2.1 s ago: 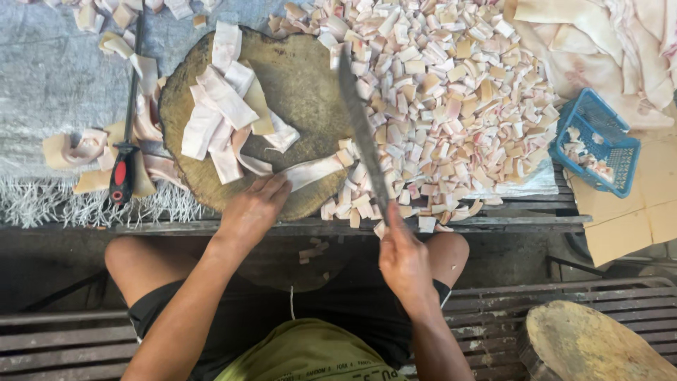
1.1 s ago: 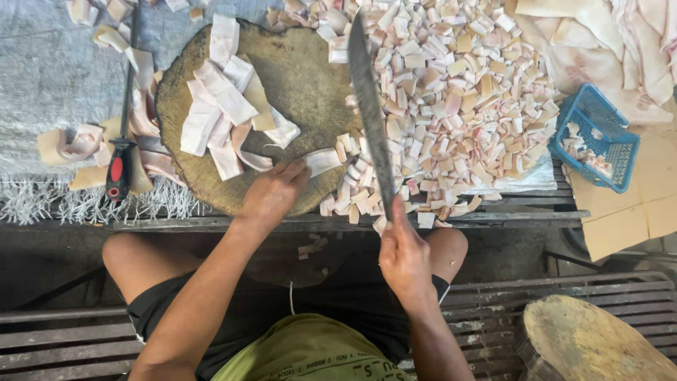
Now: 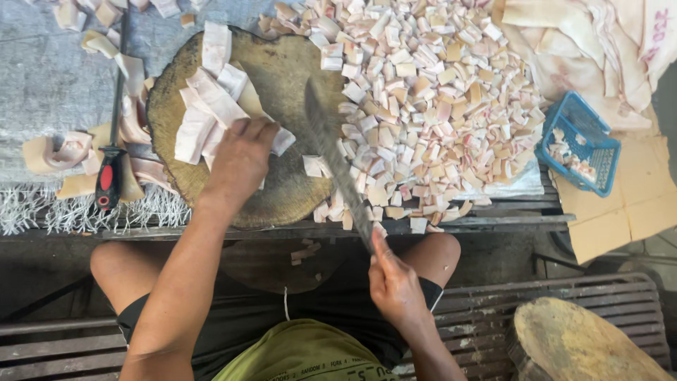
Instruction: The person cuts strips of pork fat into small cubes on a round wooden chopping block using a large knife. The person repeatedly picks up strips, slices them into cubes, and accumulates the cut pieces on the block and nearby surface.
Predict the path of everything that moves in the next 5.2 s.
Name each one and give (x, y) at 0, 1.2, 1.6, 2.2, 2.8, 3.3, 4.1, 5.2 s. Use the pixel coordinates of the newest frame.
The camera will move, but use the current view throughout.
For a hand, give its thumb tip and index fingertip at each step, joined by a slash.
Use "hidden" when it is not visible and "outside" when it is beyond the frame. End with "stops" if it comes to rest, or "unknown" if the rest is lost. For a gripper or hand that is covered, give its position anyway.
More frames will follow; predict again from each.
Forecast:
large knife: (341, 175) (365, 139) (336, 120) (350, 138) (344, 154) (347, 155) (347, 160) (361, 149)
pork fat strip: (250, 99) hidden (272, 101) (314, 182) (309, 189) (314, 182) (321, 172) (329, 167)
left hand: (262, 151)/(276, 129) (254, 116)/(262, 103) (266, 103)/(272, 82) (299, 197)/(290, 168) (285, 213)/(274, 197) (291, 204)/(286, 191) (301, 191)/(297, 180) (326, 178)/(316, 167)
right hand: (374, 262)/(377, 228) (379, 210)/(385, 179) (348, 181)/(354, 150) (362, 205)/(368, 172) (373, 237)/(378, 207) (378, 243)/(381, 210) (374, 245)/(381, 214) (381, 245)/(390, 214)

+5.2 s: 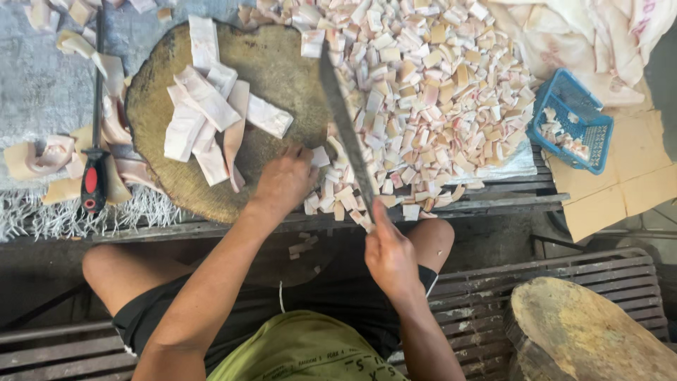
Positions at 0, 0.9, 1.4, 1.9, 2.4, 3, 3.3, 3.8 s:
large knife: (349, 138) (335, 171) (344, 152) (347, 147) (414, 105) (330, 140) (379, 112) (377, 113)
pork fat strip: (268, 116) (265, 125) (269, 82) (280, 156) (285, 170) (292, 168) (295, 167) (299, 166)
left hand: (317, 170)/(306, 159) (263, 134)/(264, 119) (276, 77)/(251, 41) (265, 151)/(250, 145) (267, 196)/(257, 167) (274, 189)/(268, 162) (279, 183)/(275, 160) (287, 184)/(284, 164)
right hand: (375, 234)/(381, 202) (364, 245)/(367, 213) (364, 229)/(369, 198) (370, 223)/(375, 193) (393, 229)/(411, 204) (362, 231)/(367, 202) (383, 231)/(394, 202) (370, 233)/(383, 203)

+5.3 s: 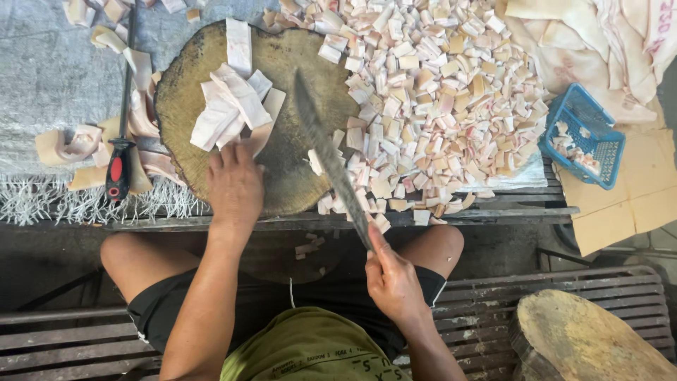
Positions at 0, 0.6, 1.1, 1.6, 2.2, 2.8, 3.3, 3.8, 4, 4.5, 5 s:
large knife: (333, 164) (352, 144) (350, 152) (383, 130) (339, 176) (335, 158) (344, 149) (358, 138) (317, 178) (319, 176) (337, 166)
pork fat strip with tan rind: (263, 124) (268, 156) (287, 193) (287, 196) (297, 191) (302, 182) (301, 185) (305, 183) (304, 185) (302, 181) hidden
pork fat strip: (232, 152) (232, 152) (232, 152) (232, 152) (232, 152) (232, 152) (232, 152) (232, 152) (232, 152) (232, 152) (226, 140)
left hand: (260, 166)/(247, 140) (261, 151)/(267, 149) (256, 204)/(252, 187) (260, 228)/(258, 201) (276, 216)/(276, 191) (288, 203)/(285, 177) (286, 202)/(281, 187) (293, 199)/(289, 186) (296, 195)/(290, 183) (275, 192)/(260, 164) (228, 159)/(226, 139)
right hand: (372, 258)/(375, 223) (381, 217)/(382, 185) (371, 228)/(376, 197) (384, 249)/(398, 221) (368, 254)/(372, 222) (368, 246)/(372, 212) (373, 255)/(380, 223) (372, 257)/(380, 227) (356, 258)/(358, 226) (357, 263)/(359, 228) (372, 243)/(372, 212)

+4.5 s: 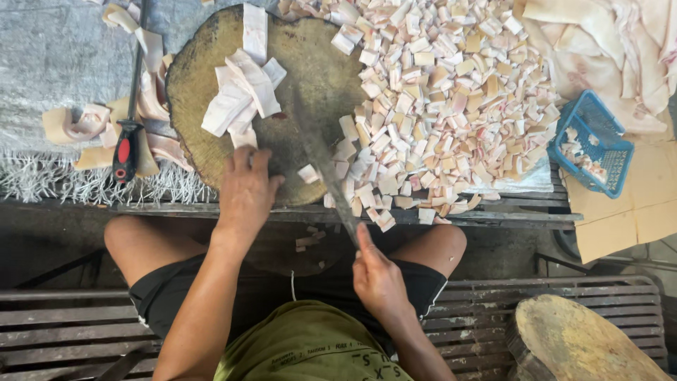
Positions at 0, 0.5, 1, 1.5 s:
large knife: (326, 169) (345, 161) (354, 135) (356, 146)
pork fat strip: (242, 135) (237, 127) (183, 76) (318, 110)
left hand: (281, 183)/(268, 154) (236, 147)/(234, 126) (168, 70)/(168, 60) (268, 167)/(275, 134)
right hand: (359, 259)/(364, 224) (375, 240)/(377, 208) (383, 214)/(385, 182) (375, 216)/(380, 186)

